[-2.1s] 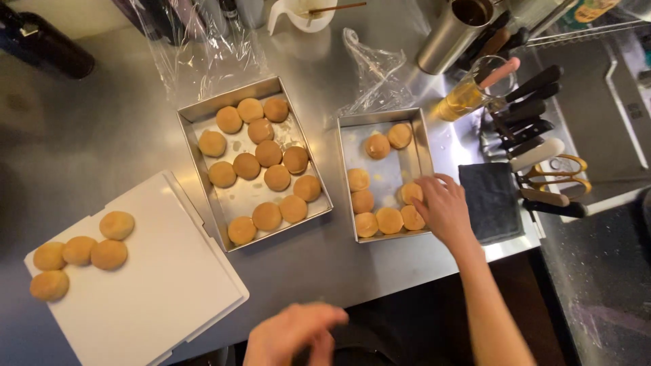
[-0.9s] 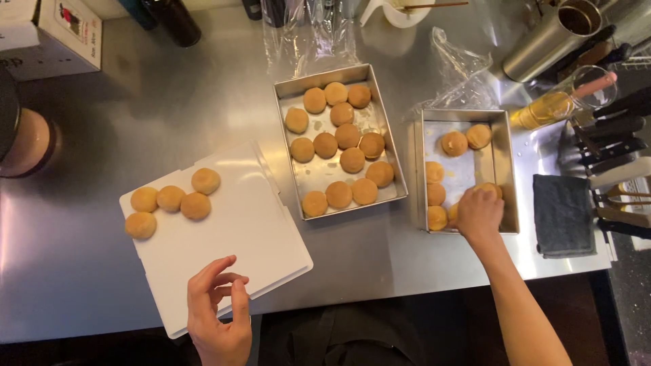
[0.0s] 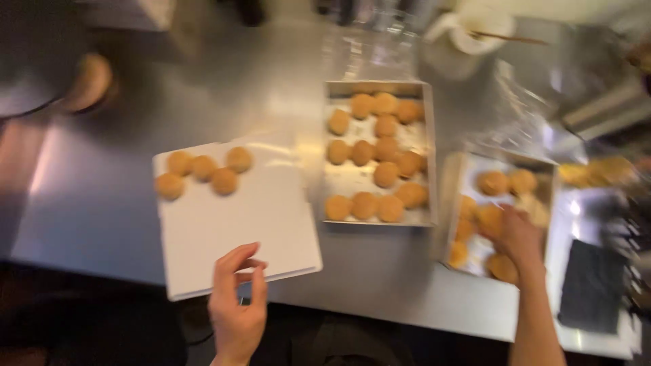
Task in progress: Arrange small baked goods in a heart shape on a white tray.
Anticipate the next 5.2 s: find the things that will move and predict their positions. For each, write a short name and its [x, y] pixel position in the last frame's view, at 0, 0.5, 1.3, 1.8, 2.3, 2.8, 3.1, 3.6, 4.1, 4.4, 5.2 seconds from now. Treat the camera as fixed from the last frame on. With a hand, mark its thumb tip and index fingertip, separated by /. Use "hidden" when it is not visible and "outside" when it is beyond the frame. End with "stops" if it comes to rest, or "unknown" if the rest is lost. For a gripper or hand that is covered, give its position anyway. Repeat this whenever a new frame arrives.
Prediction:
round golden cream puff: [490, 220] [424, 169] [285, 152] [273, 150] [275, 149] [275, 150] [273, 148] stops
round golden cream puff: [169, 186] [169, 186] [169, 186] [169, 186] [169, 186] [169, 186] [175, 184] [184, 175] [182, 174] [176, 182] [176, 180]
left hand: [257, 268]/[249, 246] [161, 255]/[149, 239] [106, 234]/[94, 220] [107, 234]/[94, 220] [114, 237]/[103, 223] [150, 232]/[136, 215] [193, 190]/[153, 161] [200, 173]/[179, 144] [198, 172]/[176, 148] [192, 197]/[162, 171] [197, 192]/[166, 169]
right hand: [480, 232]/[502, 206] [422, 193]/[429, 156] [280, 166]/[293, 138] [279, 172]/[272, 133] [276, 166]/[282, 132] [276, 164]/[286, 143] [271, 165]/[283, 141] [207, 179]/[207, 150] [208, 178]/[211, 153] [202, 181]/[199, 143] [487, 288]/[499, 282]

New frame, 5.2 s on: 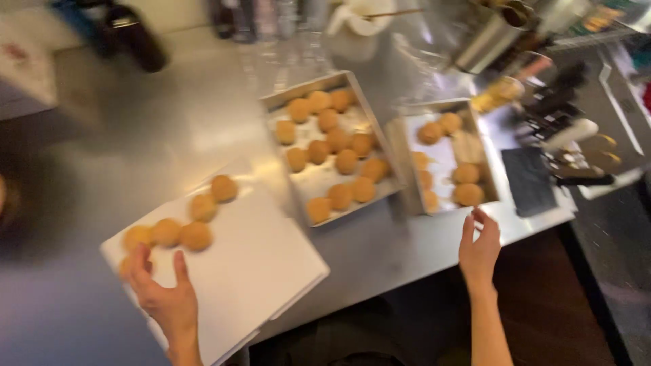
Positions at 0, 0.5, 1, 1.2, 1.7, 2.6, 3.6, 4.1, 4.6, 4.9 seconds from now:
round golden cream puff: [468, 194] [474, 189] [466, 187] [470, 183] [274, 183] [268, 185] [264, 182] stops
round golden cream puff: [341, 196] [341, 196] [341, 196] [341, 196] [341, 196] [341, 196] [353, 188] [358, 178] [170, 275] [162, 282]
left hand: [184, 255]/[141, 246] [278, 245]/[257, 234] [259, 267]/[232, 260] [238, 275]/[204, 270] [182, 293]/[148, 286] [164, 273]/[122, 273] [190, 283]/[160, 284] [158, 330]/[127, 337] [145, 305]/[147, 291] [140, 306]/[135, 293]
right hand: [469, 218]/[475, 209] [467, 195]/[491, 177] [470, 180]/[482, 174] [470, 190]/[485, 172] [276, 199]/[270, 169] [263, 204]/[269, 166] [345, 202]/[342, 179] [357, 180]/[363, 164] [156, 294]/[168, 257] [166, 290]/[166, 262]

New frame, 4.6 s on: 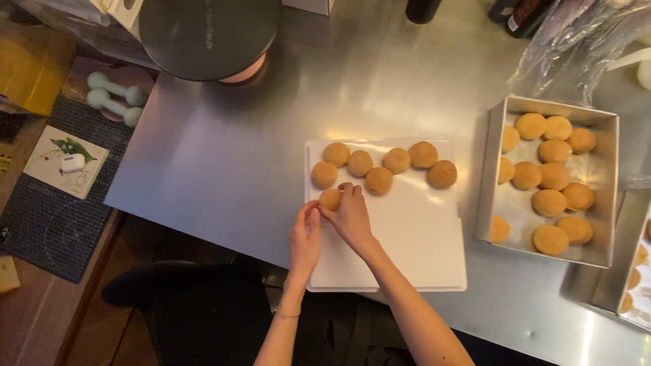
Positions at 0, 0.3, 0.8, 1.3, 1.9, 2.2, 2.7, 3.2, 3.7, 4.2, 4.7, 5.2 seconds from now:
round golden cream puff: [331, 200] [325, 201] [329, 198] [357, 233] [395, 266] stops
round golden cream puff: [550, 240] [550, 240] [550, 240] [550, 240] [550, 240] [550, 240] [553, 236] [543, 232] [573, 210] [358, 205] [335, 200] [333, 199]
left hand: [315, 211]/[315, 202] [310, 209]/[307, 197] [337, 212]/[314, 185] [364, 241]/[340, 217] [394, 291]/[385, 247] [392, 286]/[386, 246] [388, 273]/[375, 243] [363, 260]/[352, 239] [340, 204]/[323, 186] [334, 189]/[325, 154] [316, 192]/[311, 171] [331, 211]/[316, 187]
right hand: [319, 208]/[341, 186] [333, 211]/[343, 190] [346, 213]/[344, 193] [450, 273]/[443, 258] [424, 280]/[419, 259] [423, 283]/[419, 264] [551, 233]/[589, 229] [533, 238]/[555, 221] [552, 208]/[597, 208] [347, 219]/[365, 190] [333, 216]/[343, 184] [336, 217]/[340, 187]

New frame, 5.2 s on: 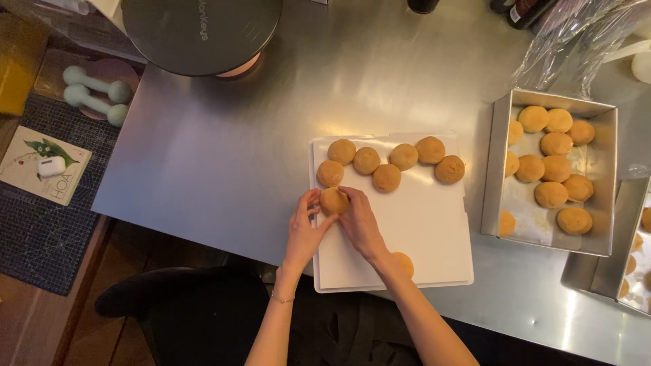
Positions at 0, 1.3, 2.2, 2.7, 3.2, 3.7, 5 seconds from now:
round golden cream puff: [511, 164] [511, 164] [504, 158] [455, 196] [427, 182] stops
round golden cream puff: [506, 224] [506, 224] [506, 224] [506, 224] [506, 224] [486, 216] [456, 196]
left hand: [333, 213]/[317, 189] [357, 238]/[339, 225] [355, 252]/[338, 240] [386, 230]/[373, 211] [369, 235]/[360, 215] [358, 226]/[352, 211] [354, 220]/[328, 192]
right hand: [337, 218]/[342, 188] [566, 177]/[571, 154] [510, 157]/[505, 145] [442, 206]/[458, 185] [431, 197]/[452, 184] [483, 222]/[493, 203] [438, 206]/[478, 184]

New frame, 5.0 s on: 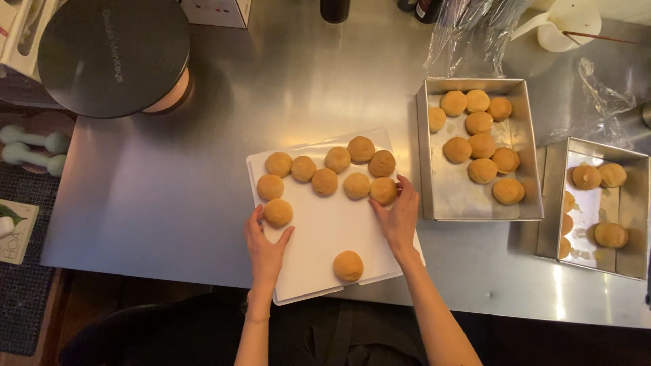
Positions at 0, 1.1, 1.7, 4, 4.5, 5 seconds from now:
round golden cream puff: [481, 145] [475, 141] [458, 142] [290, 223] stops
left hand: [291, 229]/[260, 207] [274, 256]/[250, 250] [266, 252]/[250, 244] unknown
right hand: [370, 202]/[399, 175] [466, 155]/[482, 136] [447, 155]/[466, 136] outside [629, 185]/[633, 156] [621, 226]/[634, 213]

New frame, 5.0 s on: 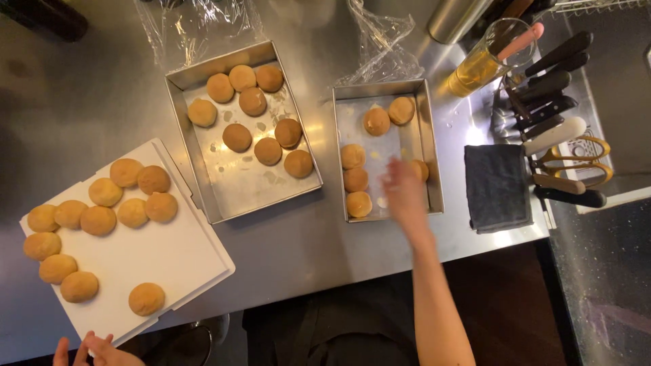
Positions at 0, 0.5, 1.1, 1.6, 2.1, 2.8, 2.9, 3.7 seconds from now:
round golden cream puff: [298, 164] [298, 164] [298, 164] [296, 159] [294, 164] [148, 241] [145, 244] [123, 254]
left hand: [88, 344]/[69, 346] [270, 298]/[260, 284] [222, 320]/[213, 309] [192, 335]/[181, 326] outside [62, 313]/[16, 312] stops
right hand: [383, 178]/[393, 160] [355, 180]/[363, 154] [338, 165]/[333, 141] [291, 169]/[277, 155] [294, 170]/[282, 155] [126, 253]/[152, 230] [123, 258]/[148, 232] [132, 280]/[143, 251]

